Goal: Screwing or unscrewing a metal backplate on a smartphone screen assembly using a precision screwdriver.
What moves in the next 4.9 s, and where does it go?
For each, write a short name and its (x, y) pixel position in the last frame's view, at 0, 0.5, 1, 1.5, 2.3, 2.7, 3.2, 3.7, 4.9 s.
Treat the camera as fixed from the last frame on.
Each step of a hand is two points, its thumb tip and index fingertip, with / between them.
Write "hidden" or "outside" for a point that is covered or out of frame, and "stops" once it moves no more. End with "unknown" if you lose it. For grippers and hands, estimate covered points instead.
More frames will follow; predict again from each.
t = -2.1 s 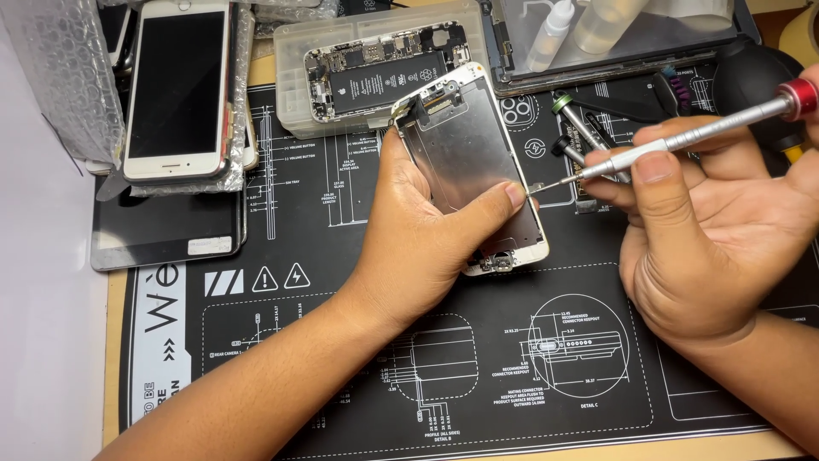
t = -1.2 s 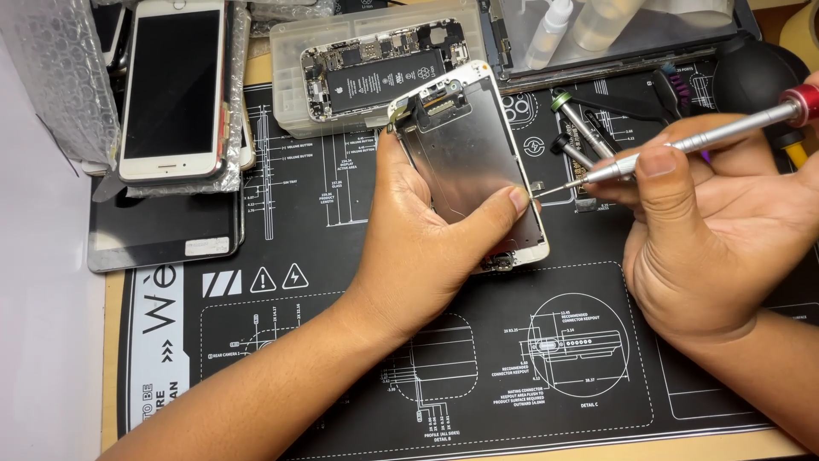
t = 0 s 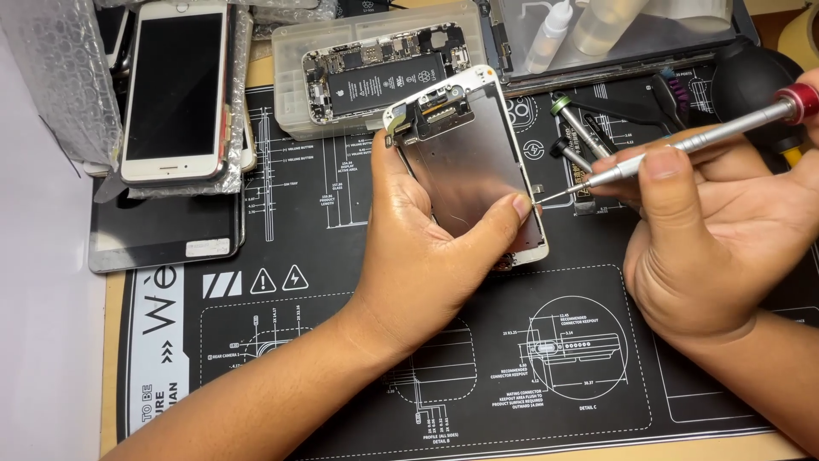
white phone screen assembly with metal backplate: (466, 168) (464, 164) (465, 166) (466, 166) (359, 103) (369, 105) (371, 108) (374, 111) (379, 115)
silver screwdriver with red cap: (688, 145) (677, 141) (672, 141) (668, 138) (565, 165) (565, 164) (569, 163) stops
left hand: (520, 200)/(449, 124) (515, 191)/(449, 126) (516, 193)/(448, 133) (520, 191)/(451, 131) (415, 107)/(338, 76) (420, 110)/(340, 63) (424, 115)/(345, 70) (426, 115)/(355, 79) (430, 120)/(359, 78)
right hand: (660, 144)/(806, 80) (674, 147)/(781, 92) (656, 137)/(772, 89) (656, 139)/(769, 82) (548, 178)/(609, 103) (548, 176)/(607, 101) (550, 172)/(612, 99) stops

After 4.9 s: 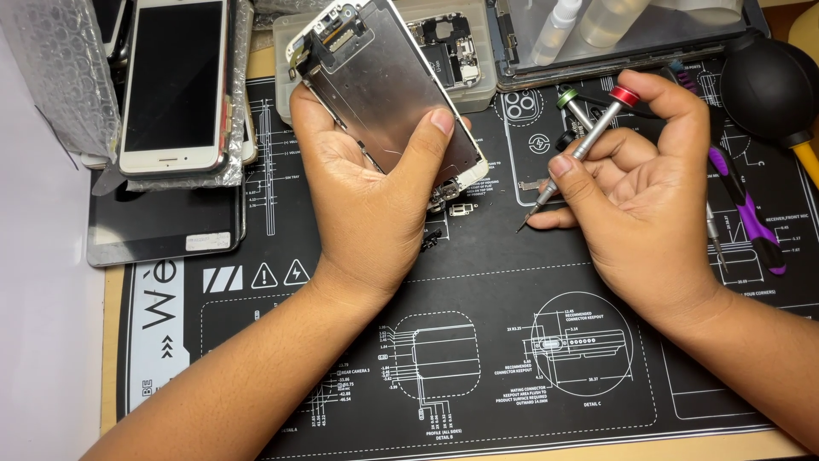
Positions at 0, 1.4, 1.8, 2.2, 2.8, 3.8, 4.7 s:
white phone screen assembly with metal backplate: (385, 105) (502, 212) (501, 212) (502, 211) (508, 212) (504, 195) (504, 192)
silver screwdriver with red cap: (580, 152) (723, 152) (716, 153) (714, 152) (721, 150) (715, 141) (718, 139)
left hand: (438, 110)/(364, 66) (533, 194)/(510, 157) (533, 193)/(510, 154) (533, 192)/(504, 159) (537, 191)/(505, 166) (533, 180)/(492, 165) (531, 181)/(495, 146)
right hand: (556, 163)/(624, 86) (698, 145)/(691, 155) (690, 148)/(683, 156) (680, 147)/(681, 156) (684, 146)/(687, 161) (692, 150)/(696, 149) (720, 146)/(793, 109)

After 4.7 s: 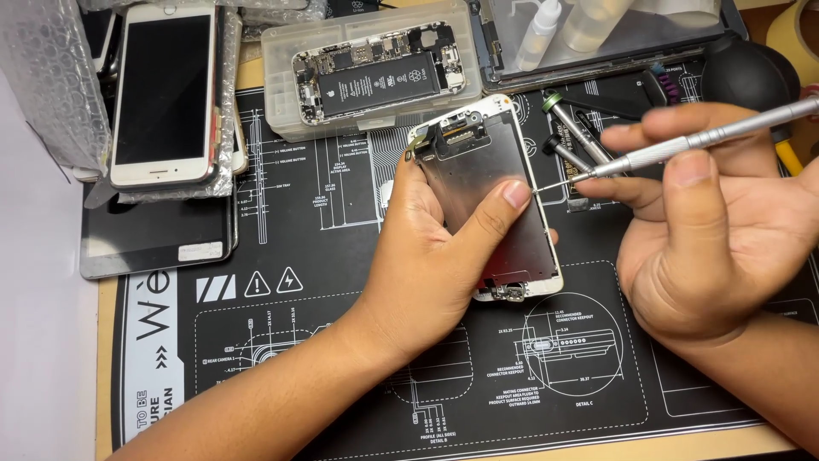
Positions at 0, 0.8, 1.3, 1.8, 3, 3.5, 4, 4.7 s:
white phone screen assembly with metal backplate: (488, 199) (485, 200) (532, 161) (531, 220) (546, 257) (547, 256) (538, 254) (534, 242)
silver screwdriver with red cap: (694, 142) (688, 139) (726, 127) (706, 127) (638, 196) (672, 194) (665, 220) (645, 209)
left hand: (512, 188)/(479, 153) (513, 189)/(480, 159) (514, 196)/(489, 115) (513, 185)/(507, 167) (558, 244)/(546, 215) (553, 242)/(544, 215) (553, 241)/(540, 207) (543, 226)/(540, 184)
right hand: (695, 149)/(764, 113) (638, 145)/(775, 90) (718, 143)/(729, 130) (686, 152)/(684, 104) (603, 201)/(588, 202) (615, 206)/(640, 176) (581, 206)/(593, 202) (581, 179)/(583, 179)

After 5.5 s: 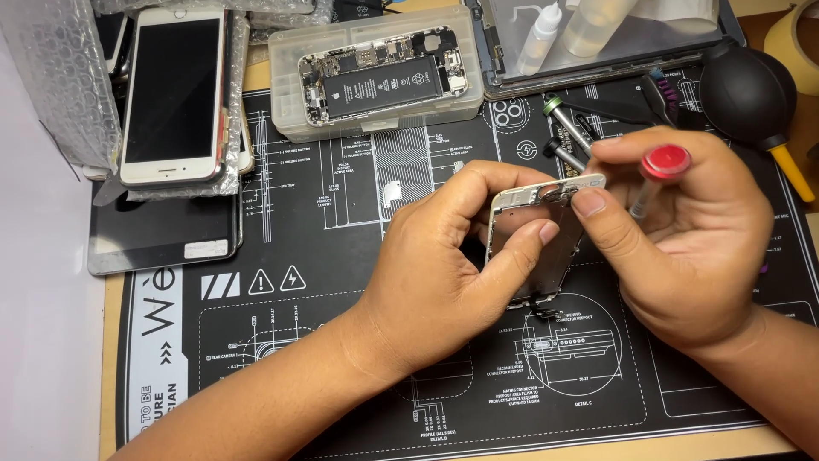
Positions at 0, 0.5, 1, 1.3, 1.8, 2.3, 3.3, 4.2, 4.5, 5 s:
white phone screen assembly with metal backplate: (540, 243) (551, 248) (555, 255) (551, 254) (573, 246) (620, 189) (649, 215) (628, 211) (623, 212) (617, 213)
silver screwdriver with red cap: (642, 202) (640, 200) (649, 210) (631, 200) (659, 154) (727, 94) (715, 99) (710, 112) (705, 111) (699, 118)
left hand: (545, 232)/(544, 189) (551, 235)/(558, 192) (545, 225)/(559, 199) (543, 221)/(557, 198) (439, 121)/(466, 105) (383, 147)/(382, 150) (463, 173)/(435, 185) (506, 190)/(484, 201) (498, 191)/(493, 198) (500, 190)/(488, 214)
right hand: (588, 189)/(609, 156) (596, 190)/(593, 190) (598, 195)/(596, 199) (589, 191)/(593, 189) (624, 159)/(619, 164) (703, 101)/(687, 114) (688, 115)/(665, 121) (675, 111)/(667, 122) (665, 115)/(660, 124) (660, 118)/(659, 126)

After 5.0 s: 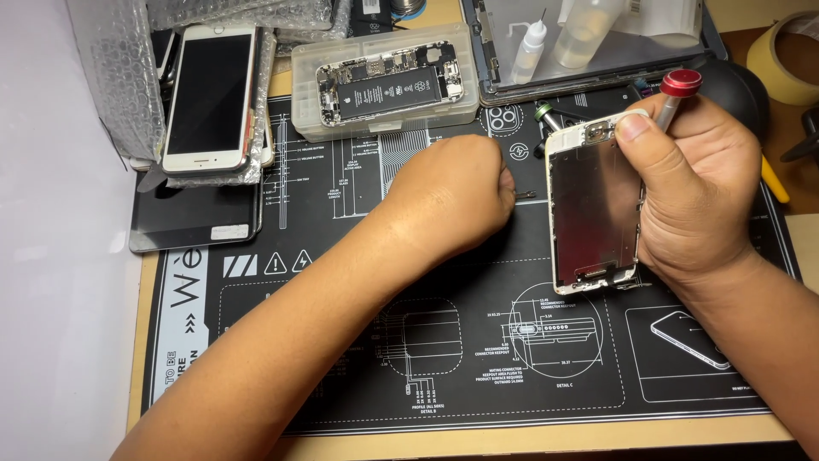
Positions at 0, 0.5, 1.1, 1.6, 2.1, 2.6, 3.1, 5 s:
white phone screen assembly with metal backplate: (594, 205) (559, 213) (540, 231) (538, 231) (536, 228) (536, 228) (533, 236) (351, 147)
silver screwdriver with red cap: (663, 119) (617, 134) (579, 155) (579, 159) (585, 161) (595, 164) (594, 174) (601, 130)
small metal bracket: (523, 195) (497, 154) (523, 173) (524, 172) (523, 171) (533, 171) (530, 177) hidden
left hand: (491, 184)/(480, 206) (470, 160)/(473, 174) (495, 184)/(498, 198) (496, 179)/(497, 190) (505, 180)/(499, 155) (518, 171)/(528, 161) (512, 183)/(530, 168) (324, 74)/(331, 81)
right hand: (629, 119)/(630, 127) (579, 136)/(580, 140) (546, 159)/(545, 169) (542, 168)/(539, 161) (542, 168)/(544, 166) (551, 168)/(559, 169) (551, 178)/(559, 182) (583, 131)/(612, 95)

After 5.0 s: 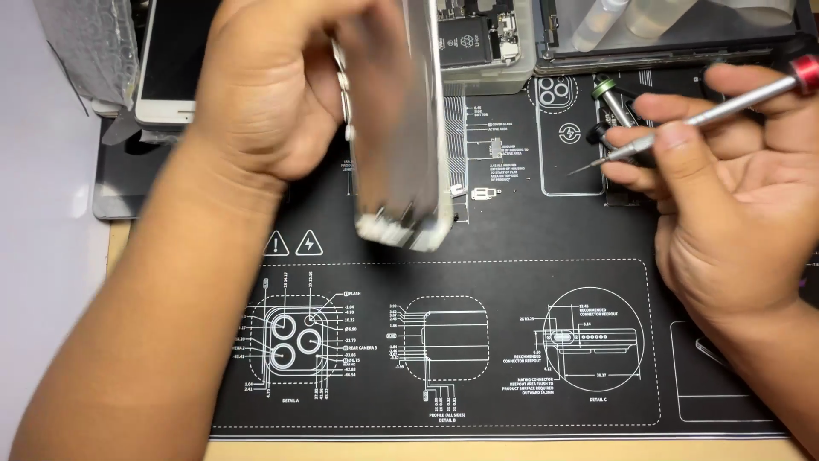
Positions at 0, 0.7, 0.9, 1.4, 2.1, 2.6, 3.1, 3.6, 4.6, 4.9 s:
white phone screen assembly with metal backplate: (394, 115) (324, 325) (322, 325) (333, 319) stops
silver screwdriver with red cap: (697, 120) (677, 135) (643, 142) (658, 126) (656, 118) (654, 116) (653, 121) (652, 122) (656, 129) (656, 129)
left hand: (370, 11)/(379, 21) (390, 281)/(404, 293) (385, 282)/(397, 294) (391, 282)/(408, 291) stops
right hand: (675, 120)/(720, 79) (655, 137)/(680, 98) (634, 143)/(730, 51) (657, 119)/(746, 51) (658, 111)/(746, 48) (655, 108)/(744, 44) (650, 108)/(744, 42) (648, 111)/(734, 46) (634, 113)/(734, 49) (629, 113)/(727, 53)

